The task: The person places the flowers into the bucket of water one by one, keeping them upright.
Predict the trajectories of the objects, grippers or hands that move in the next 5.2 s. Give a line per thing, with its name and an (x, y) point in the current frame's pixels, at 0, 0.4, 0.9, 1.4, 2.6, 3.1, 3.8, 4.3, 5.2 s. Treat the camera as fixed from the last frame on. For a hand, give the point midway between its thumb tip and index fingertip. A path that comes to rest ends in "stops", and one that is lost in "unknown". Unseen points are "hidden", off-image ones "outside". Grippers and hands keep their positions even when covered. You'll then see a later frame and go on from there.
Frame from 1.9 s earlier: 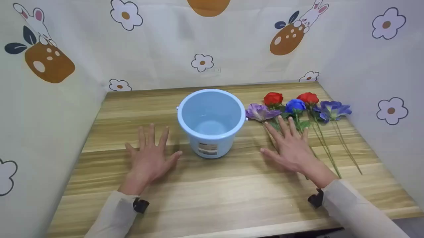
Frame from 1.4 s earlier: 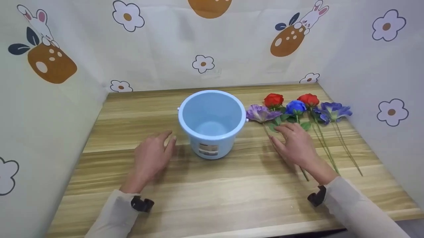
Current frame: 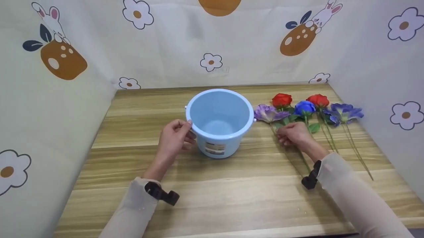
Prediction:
light purple artificial flower: (270, 116) (269, 116) (269, 116) (269, 116) (267, 115) (269, 112) (269, 110) (272, 107) (275, 103)
right hand: (274, 134) (273, 136) (272, 140) (272, 140) (267, 137) (266, 136) (264, 133) (266, 131) (268, 127)

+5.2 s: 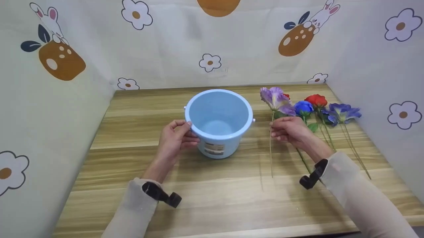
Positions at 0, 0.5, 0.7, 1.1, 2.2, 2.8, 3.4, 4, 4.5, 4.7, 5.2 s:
light purple artificial flower: (274, 103) (275, 101) (275, 100) (275, 98) (274, 94) (274, 90) (274, 86) (271, 82) (270, 80) stops
right hand: (267, 127) (267, 125) (267, 124) (266, 123) (264, 118) (262, 115) (260, 110) (257, 106) (253, 102) (253, 102) (251, 99)

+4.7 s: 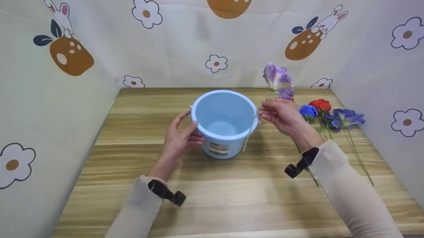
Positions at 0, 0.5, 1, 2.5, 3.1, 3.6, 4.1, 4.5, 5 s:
light purple artificial flower: (276, 83) (276, 80) (274, 78) (270, 72) (265, 69) (259, 67) (252, 67) (246, 67) (239, 68)
right hand: (259, 104) (257, 101) (254, 98) (246, 92) (242, 92) (236, 92) (232, 93) (229, 94) (224, 96)

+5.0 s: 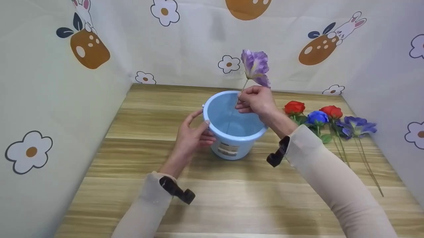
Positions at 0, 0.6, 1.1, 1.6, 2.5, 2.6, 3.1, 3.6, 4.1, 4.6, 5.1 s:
light purple artificial flower: (253, 70) (244, 71) (238, 72) (231, 75) (222, 79) (221, 80) (217, 83) (214, 85) (211, 86) stops
right hand: (236, 97) (230, 100) (226, 102) (222, 106) (218, 111) (217, 111) (215, 115) stops

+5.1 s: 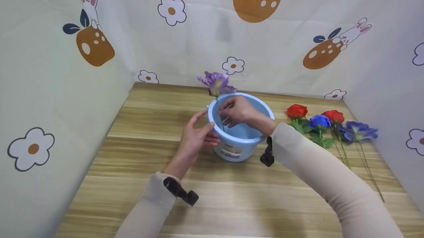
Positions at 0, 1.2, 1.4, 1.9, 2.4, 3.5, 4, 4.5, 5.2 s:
right hand: (217, 116) (224, 113) (227, 112) (235, 109) (243, 107) (258, 104) (263, 103) (273, 103) (285, 111)

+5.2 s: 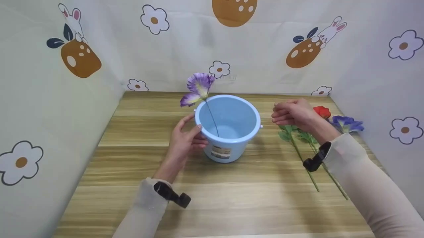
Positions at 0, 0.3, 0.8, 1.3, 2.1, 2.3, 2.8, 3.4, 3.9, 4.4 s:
right hand: (270, 110) (272, 112) (281, 116) (285, 121) (291, 126) (292, 128) (294, 133) (293, 137) (295, 139) (294, 145)

